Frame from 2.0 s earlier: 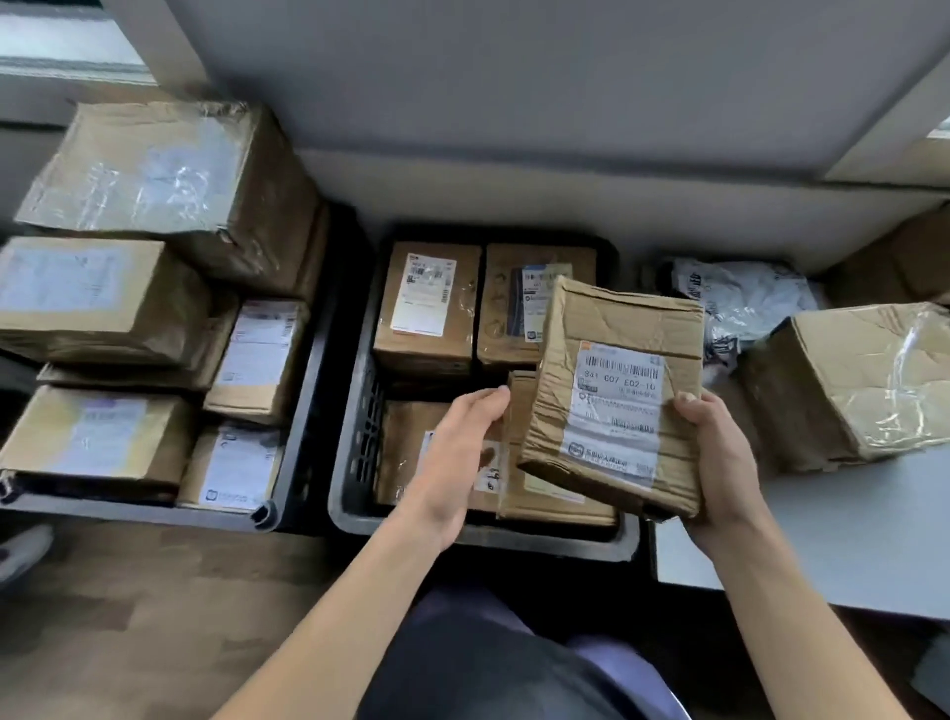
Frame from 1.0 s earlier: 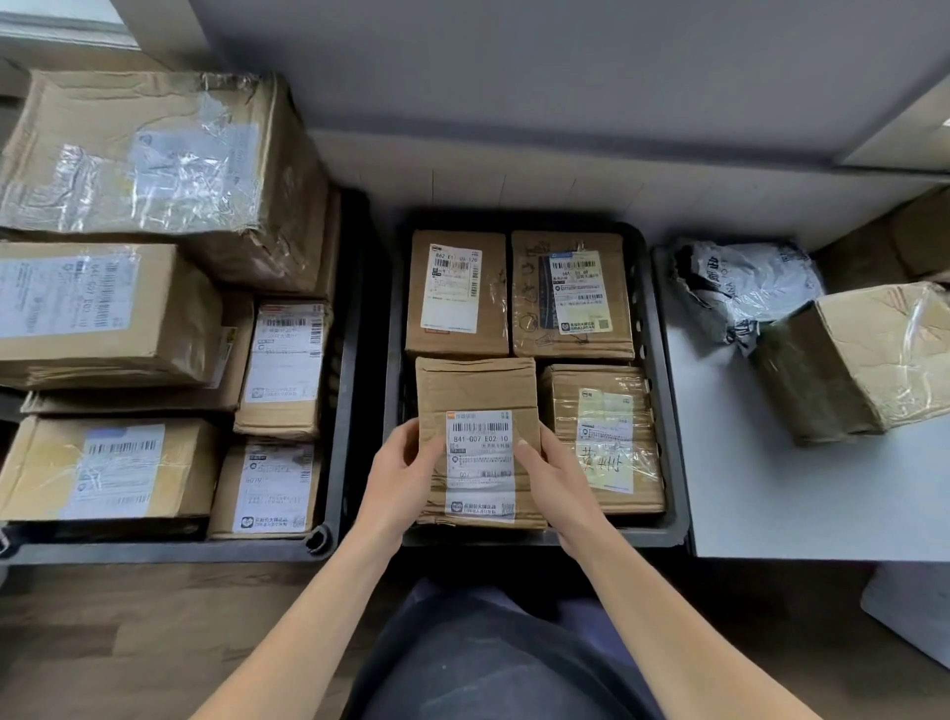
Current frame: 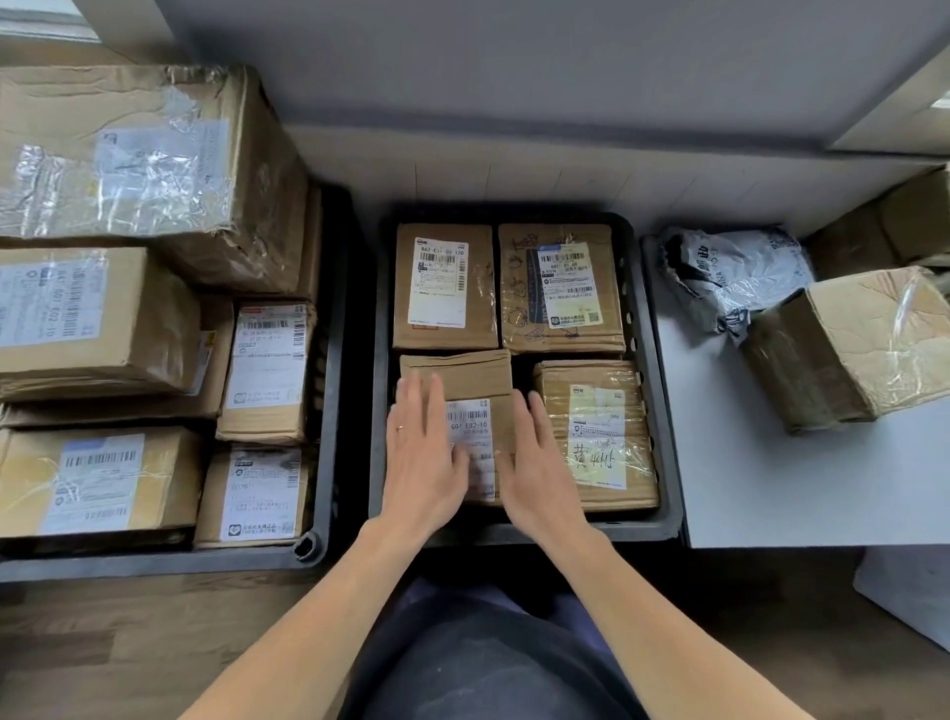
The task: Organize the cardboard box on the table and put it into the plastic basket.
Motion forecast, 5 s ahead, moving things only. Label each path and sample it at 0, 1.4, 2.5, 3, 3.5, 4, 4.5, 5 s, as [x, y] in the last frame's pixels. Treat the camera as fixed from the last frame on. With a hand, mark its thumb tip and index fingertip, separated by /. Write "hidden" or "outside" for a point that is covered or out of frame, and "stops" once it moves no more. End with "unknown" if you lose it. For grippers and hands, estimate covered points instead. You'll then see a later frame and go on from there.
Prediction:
left hand: [455, 437]/[426, 374] [466, 411]/[449, 366] [887, 509]/[870, 452] outside outside outside outside [933, 506]/[931, 484]
right hand: [503, 446]/[518, 390] [481, 411]/[498, 368] [944, 525]/[935, 477] outside outside outside outside outside

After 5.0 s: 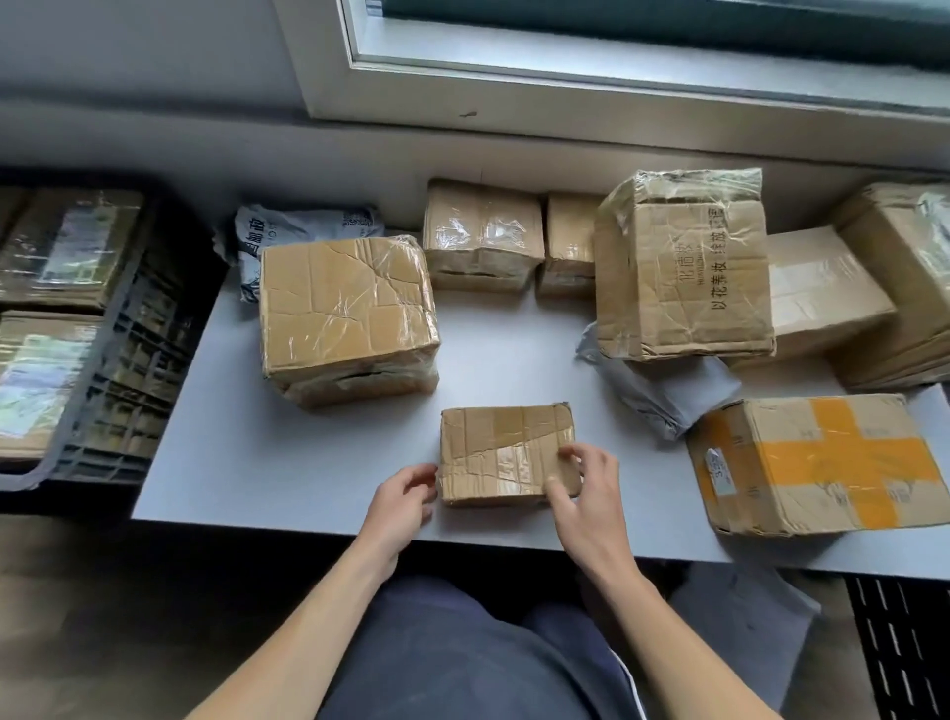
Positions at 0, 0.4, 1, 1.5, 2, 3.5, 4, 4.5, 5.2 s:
small cardboard box with yellow-cornered label: [508, 453] [477, 443] [483, 434] [483, 438] [481, 469] [481, 469] [494, 449] [475, 458] [467, 463]
left hand: [421, 494]/[440, 472] [436, 444]/[420, 431] [423, 447]/[443, 434] [417, 413]/[456, 418] [416, 416]/[444, 425] [455, 486]/[443, 501] [488, 403]/[496, 399] [459, 425]/[437, 419] [437, 428]/[437, 439]
right hand: [553, 480]/[557, 453] [525, 484]/[520, 469] [511, 461]/[503, 430] [522, 474]/[503, 427] [519, 469]/[508, 434] [525, 471]/[515, 477] [492, 507]/[558, 432] [515, 451]/[507, 447] [507, 456]/[493, 435]

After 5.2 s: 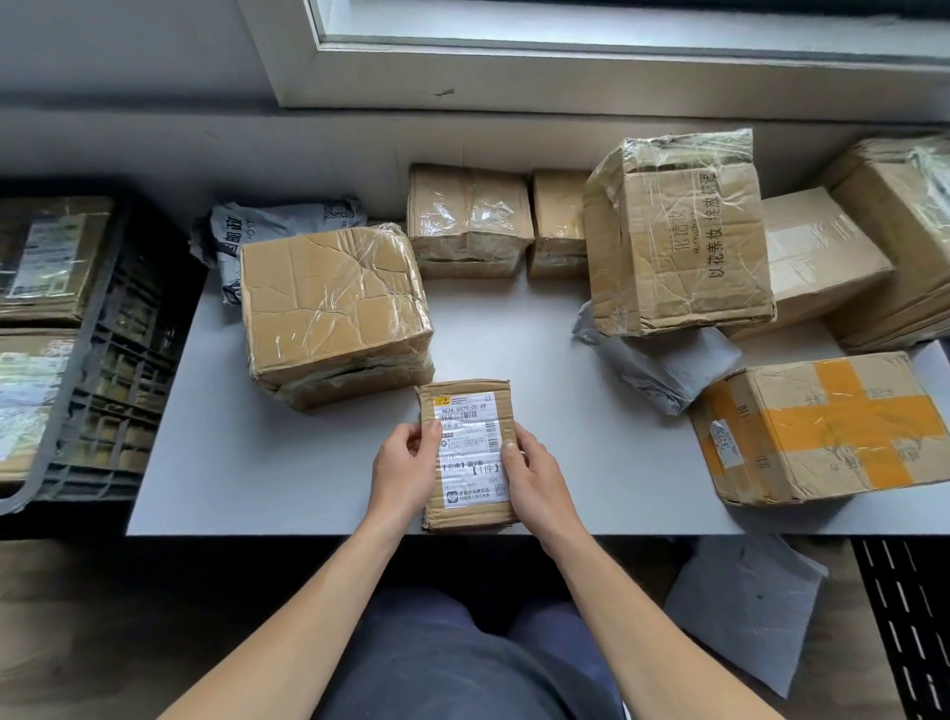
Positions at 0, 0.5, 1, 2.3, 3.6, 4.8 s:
small cardboard box with yellow-cornered label: [469, 454] [468, 455] [471, 454] [499, 389] [400, 558] outside
left hand: [435, 420]/[436, 432] [435, 423]/[440, 437] [438, 412]/[437, 429] [402, 354]/[426, 347] [248, 625]/[300, 569] outside
right hand: [509, 444]/[493, 423] [507, 447]/[487, 421] [506, 441]/[496, 412] [578, 392]/[558, 342] [496, 669]/[479, 538] outside

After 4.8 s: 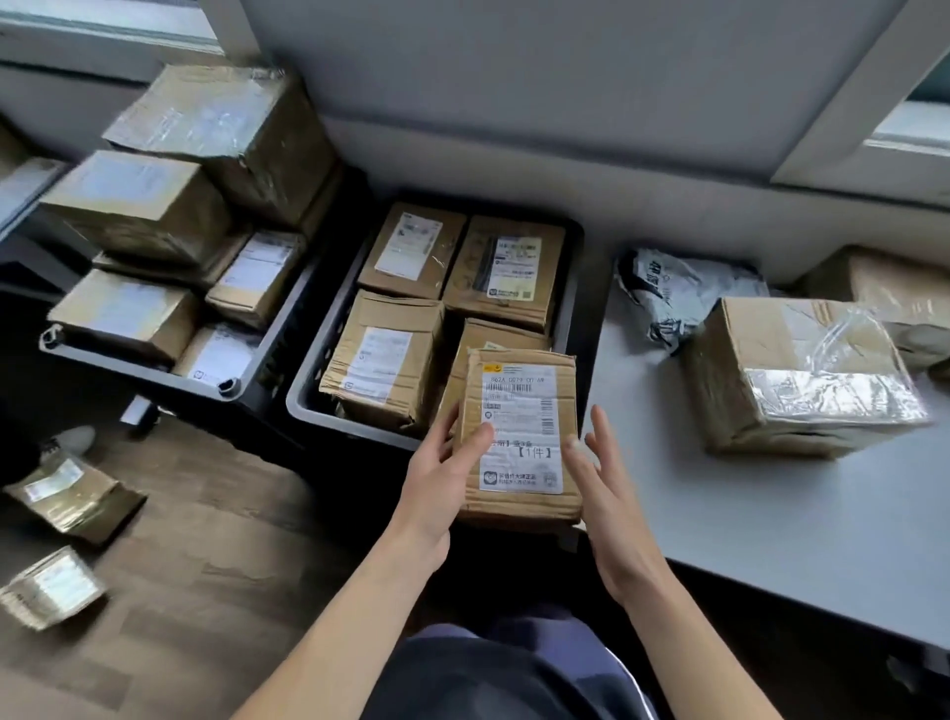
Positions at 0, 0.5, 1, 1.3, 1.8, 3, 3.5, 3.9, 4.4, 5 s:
small cardboard box with yellow-cornered label: [520, 436] [461, 354] [264, 343] [221, 359] [255, 247] [252, 236] [252, 236] [252, 236] hidden hidden
medium cardboard box with clear tape: [802, 374] [802, 374] [802, 374] [802, 374] [802, 374] [802, 374] [802, 374] [802, 374] [802, 374] [862, 412]
left hand: [493, 425]/[483, 397] [427, 328]/[432, 320] [190, 266]/[205, 281] [159, 289]/[168, 301] [151, 242]/[175, 243] [175, 296]/[162, 318] [395, 392]/[405, 397] [588, 497]/[597, 507] [756, 383]/[733, 365] [826, 404]/[797, 333]
right hand: [568, 433]/[598, 392] [467, 348]/[501, 312] [242, 335]/[262, 306] [170, 346]/[241, 319] [230, 228]/[233, 227] [249, 249]/[296, 269] [438, 378]/[436, 376] [652, 516]/[632, 507] [856, 462]/[841, 456] outside

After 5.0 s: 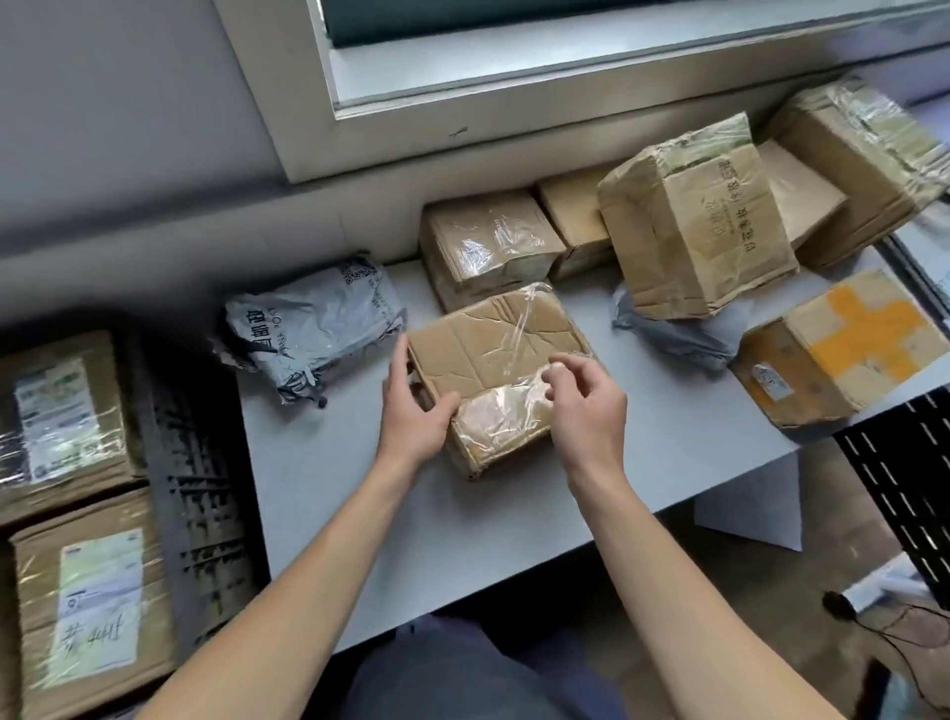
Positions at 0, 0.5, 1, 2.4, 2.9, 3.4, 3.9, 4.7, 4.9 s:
medium cardboard box with clear tape: [500, 374] [593, 378] stops
gray plastic mailer bag: [312, 322] [312, 322] [328, 328] [366, 434] [379, 494] [371, 478] [356, 491] stops
left hand: [458, 399]/[407, 337] [411, 399]/[382, 382] [313, 362]/[306, 387] [301, 451]/[314, 439] [348, 507]/[340, 502] [321, 468]/[335, 454] [295, 463]/[294, 442] [279, 470]/[298, 464] [279, 474]/[301, 471]
right hand: [554, 368]/[543, 358] [479, 357]/[467, 348] [451, 437]/[438, 430] [437, 433]/[409, 413] [424, 478]/[420, 486] [377, 461]/[382, 421] [421, 508]/[416, 489] [432, 472]/[444, 468] [423, 471]/[424, 470]

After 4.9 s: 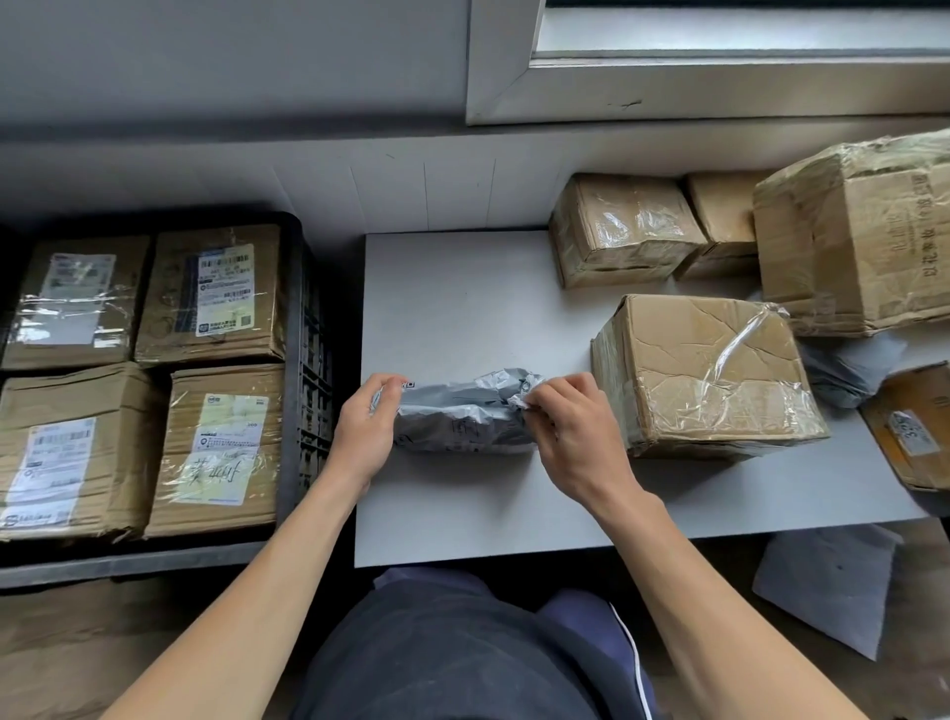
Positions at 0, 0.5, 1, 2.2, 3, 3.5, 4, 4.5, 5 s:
gray plastic mailer bag: [463, 413] [461, 416] [458, 418] [537, 318] [544, 77] hidden hidden hidden hidden
left hand: [396, 379]/[413, 384] [399, 412]/[424, 391] [402, 397]/[414, 383] [459, 365]/[465, 357] [471, 100]/[397, 23] unknown
right hand: [529, 411]/[528, 411] [528, 410]/[531, 422] [520, 412]/[504, 398] [563, 347]/[577, 326] [585, 128]/[617, 82] unknown

